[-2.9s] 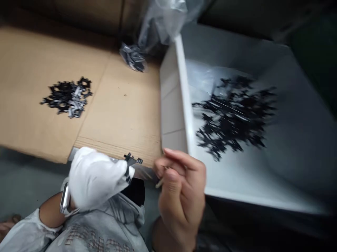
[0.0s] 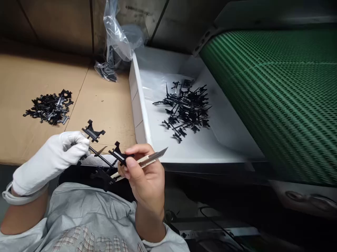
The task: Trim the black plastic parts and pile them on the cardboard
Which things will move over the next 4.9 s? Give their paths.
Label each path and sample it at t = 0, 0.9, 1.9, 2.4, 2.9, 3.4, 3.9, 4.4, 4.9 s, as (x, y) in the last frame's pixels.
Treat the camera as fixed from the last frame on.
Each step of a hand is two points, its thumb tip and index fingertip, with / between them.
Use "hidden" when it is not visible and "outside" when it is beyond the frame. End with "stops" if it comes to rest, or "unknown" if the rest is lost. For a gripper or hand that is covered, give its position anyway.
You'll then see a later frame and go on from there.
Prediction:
metal trimming knife: (146, 161) (115, 157) (105, 160) (104, 163) (112, 147) (111, 147) (108, 147) (112, 150) (117, 150)
black plastic sprue: (100, 156) (91, 162) (85, 161) (84, 163) (89, 179) (85, 176) (85, 183) (85, 180) (86, 163)
small black plastic part: hidden (75, 141) (74, 134) (75, 136) (82, 147) (83, 145) (82, 152) (82, 149) (76, 138)
small black plastic part: hidden (87, 179) (73, 173) (71, 175) (75, 187) (72, 180) (73, 189) (73, 186) (76, 174)
large black plastic part: (93, 131) (96, 135) (97, 135) (98, 140) (106, 156) (103, 158) (103, 167) (102, 164) (97, 141)
large black plastic part: (120, 153) (111, 173) (99, 175) (98, 180) (101, 197) (94, 192) (94, 201) (93, 200) (100, 177)
left hand: (89, 144)/(87, 149) (102, 136)/(95, 136) (87, 135)/(81, 142) (89, 138)/(84, 144) (93, 151)/(86, 156) (111, 149)/(91, 164) (107, 157)/(89, 167) (108, 159)/(87, 165) (95, 127)/(90, 133)
right hand: (127, 156)/(123, 154) (115, 160)/(100, 145) (103, 163)/(86, 156) (101, 162)/(88, 166) (110, 149)/(102, 137) (106, 154)/(100, 146) (106, 152)/(101, 148) (106, 157)/(102, 151) (113, 154)/(108, 143)

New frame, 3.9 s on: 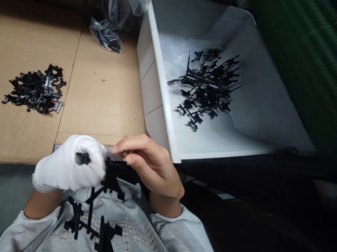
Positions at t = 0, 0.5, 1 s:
metal trimming knife: (121, 154) (127, 160) (133, 157)
black plastic sprue: (91, 204) (91, 200) (90, 175)
small black plastic part: (83, 158) (82, 155) (71, 140)
small black plastic part: (75, 218) (74, 213) (78, 194)
large black plastic part: (113, 178) (112, 173) (102, 142)
large black plastic part: (107, 235) (106, 233) (112, 195)
left hand: (118, 164)/(94, 177) (119, 168)/(91, 174) (98, 123)/(91, 130)
right hand: (118, 161)/(110, 158) (119, 171)/(112, 163) (127, 161)/(119, 148)

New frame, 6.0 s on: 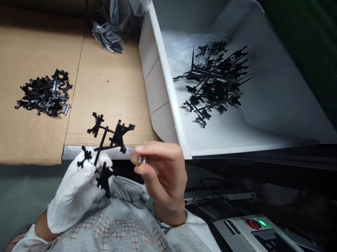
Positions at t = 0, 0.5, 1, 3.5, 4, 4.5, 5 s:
metal trimming knife: (140, 161) (127, 167) (132, 160) (148, 142) (147, 134) (129, 137) (144, 142)
black plastic sprue: hidden (105, 139) (102, 133) (97, 141) (89, 138) (74, 148) (97, 142)
small black plastic part: hidden (88, 151) (86, 146) hidden hidden (88, 167) (65, 141)
small black plastic part: hidden (100, 120) (95, 114) hidden hidden hidden hidden
large black plastic part: hidden (111, 172) (109, 160) (114, 133) (104, 128) (105, 128) (121, 127)
large black plastic part: hidden (127, 126) (121, 119) (133, 131) (133, 129) (121, 129) (136, 130)
right hand: (127, 168)/(131, 148) (116, 173)/(112, 159) (121, 167)/(118, 151) (129, 126)/(132, 131) (129, 120)/(131, 129) (108, 127)/(118, 139) (121, 127)/(127, 137)

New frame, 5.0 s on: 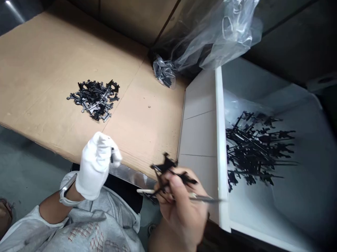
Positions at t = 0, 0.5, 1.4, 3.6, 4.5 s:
metal trimming knife: (194, 197) (175, 188) (197, 176) (167, 202) (175, 204)
black plastic sprue: (161, 183) (150, 184) (169, 164) (153, 73) (153, 73)
small black plastic part: (112, 155) hidden hidden (175, 158) (175, 158)
large black plastic part: (185, 178) (161, 174) (189, 162) (150, 182) (157, 189)
right hand: (170, 168)/(166, 176) (151, 174)/(145, 181) (173, 152)/(170, 161) (156, 199)/(160, 170) (157, 205)/(172, 185)

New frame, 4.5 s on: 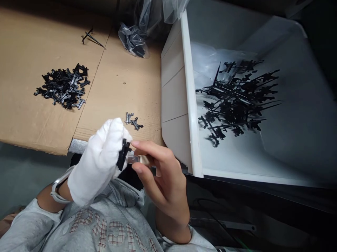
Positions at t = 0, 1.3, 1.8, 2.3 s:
metal trimming knife: (136, 160) (159, 153) (158, 153) (154, 150)
large black plastic part: (124, 153) (135, 151) (135, 149) (131, 148)
right hand: (124, 167)/(127, 142) (120, 161)/(125, 136) (118, 163)/(121, 136) (118, 168)/(123, 131)

